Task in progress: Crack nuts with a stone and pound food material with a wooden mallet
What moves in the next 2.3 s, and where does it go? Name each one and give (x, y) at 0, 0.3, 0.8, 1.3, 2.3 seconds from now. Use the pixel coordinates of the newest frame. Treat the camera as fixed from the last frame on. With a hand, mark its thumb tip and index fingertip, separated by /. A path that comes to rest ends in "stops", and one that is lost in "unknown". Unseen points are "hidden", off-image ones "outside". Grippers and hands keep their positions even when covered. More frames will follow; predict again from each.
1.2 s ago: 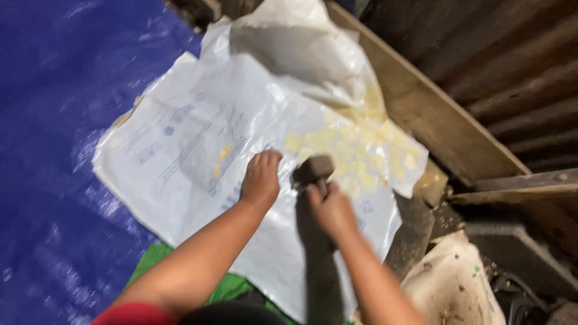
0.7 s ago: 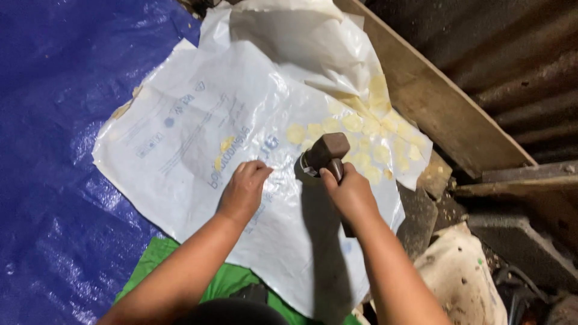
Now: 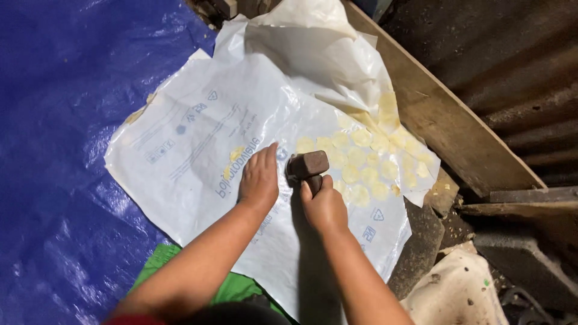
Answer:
brown square-headed mallet: (311, 172) (330, 157) (313, 162) (314, 175) (371, 252)
left hand: (276, 165)/(280, 143) (272, 168)/(279, 148) (273, 167)/(280, 149) (274, 170)/(279, 155) (311, 163)/(307, 150)
right hand: (301, 184)/(318, 187) (317, 171)/(331, 178) (305, 176)/(322, 179) (313, 192)/(325, 194) outside

